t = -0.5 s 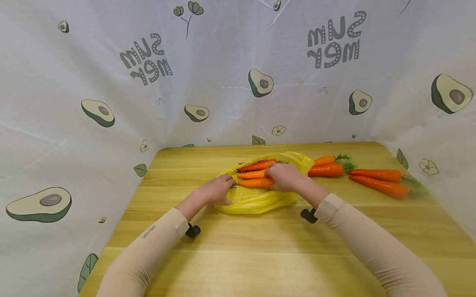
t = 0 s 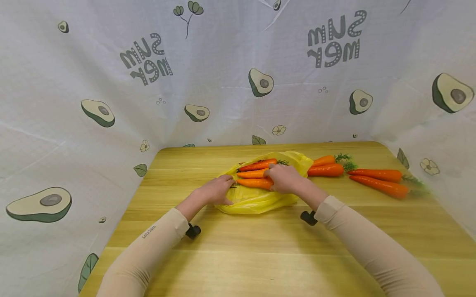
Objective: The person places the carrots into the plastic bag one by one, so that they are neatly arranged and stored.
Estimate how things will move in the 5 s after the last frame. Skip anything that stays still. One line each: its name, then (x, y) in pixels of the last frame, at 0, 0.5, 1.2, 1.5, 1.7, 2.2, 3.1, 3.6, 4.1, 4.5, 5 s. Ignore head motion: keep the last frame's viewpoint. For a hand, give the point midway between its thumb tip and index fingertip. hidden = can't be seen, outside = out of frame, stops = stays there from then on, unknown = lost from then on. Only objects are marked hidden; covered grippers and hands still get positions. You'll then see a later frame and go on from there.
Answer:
large red-orange carrot: (385, 187) (385, 187) (385, 187) (385, 187) (385, 187) (385, 187) (385, 187) (385, 187) (385, 187) (379, 188) (376, 193)
right hand: (274, 186) (276, 186) (291, 176) (305, 174) (316, 173) (340, 173) (370, 178) (385, 182) (388, 186) (394, 190) (384, 187)

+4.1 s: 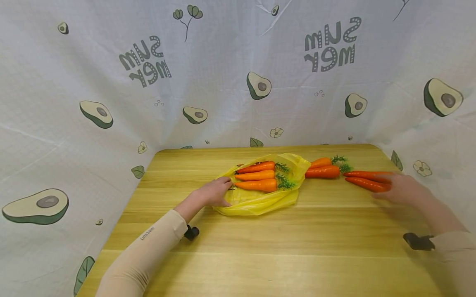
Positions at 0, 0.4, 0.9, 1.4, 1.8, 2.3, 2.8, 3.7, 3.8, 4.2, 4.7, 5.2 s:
large red-orange carrot: (374, 186) (376, 186) (373, 189) (372, 187) (369, 185) (360, 179) (356, 179) (324, 170) (320, 170) (304, 172) (284, 175) (270, 180)
right hand: (382, 187) (389, 190) (379, 188) (376, 185) (379, 186) (375, 182) (367, 178) (337, 171) (333, 171) (315, 174) (299, 177) (284, 183)

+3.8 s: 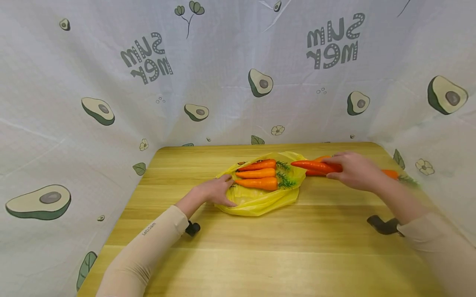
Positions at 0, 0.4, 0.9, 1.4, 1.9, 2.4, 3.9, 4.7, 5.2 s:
large red-orange carrot: (320, 167) (303, 168) (285, 171) (270, 177) (259, 186) (256, 191) (254, 192) (255, 193) (258, 196)
right hand: (335, 170) (317, 172) (301, 175) (285, 181) (274, 191) (271, 194) (272, 203) (280, 207) (283, 207)

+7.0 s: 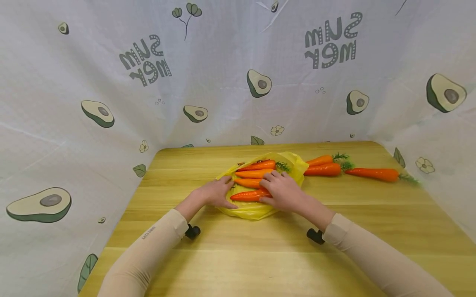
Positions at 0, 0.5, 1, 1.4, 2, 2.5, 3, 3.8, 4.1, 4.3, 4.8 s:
right hand: (268, 194) (268, 192) (268, 192) (268, 192) (287, 174) (307, 158) (322, 155) (332, 165) (336, 168) (338, 170) (338, 172)

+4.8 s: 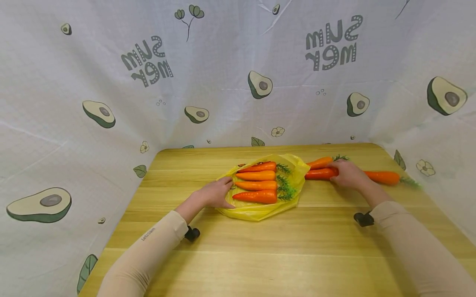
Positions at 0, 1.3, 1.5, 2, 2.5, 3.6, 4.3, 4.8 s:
large red-orange carrot: (322, 174) (322, 176) (325, 174) (328, 164) (325, 156) (280, 155) (261, 165) (260, 167)
right hand: (338, 174) (339, 176) (341, 174) (345, 165) (341, 158) (296, 156) (278, 165) (278, 166)

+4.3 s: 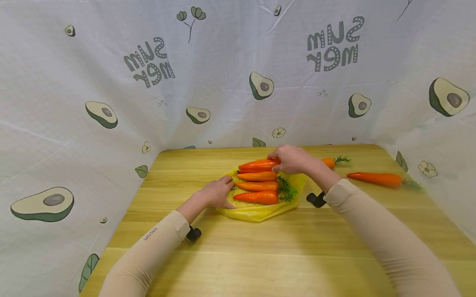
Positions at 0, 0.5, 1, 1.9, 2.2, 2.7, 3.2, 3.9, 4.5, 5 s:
right hand: (279, 166) (279, 167) (279, 162) (276, 164) (283, 159) (302, 154) (319, 154) (324, 160) (328, 164) (331, 166)

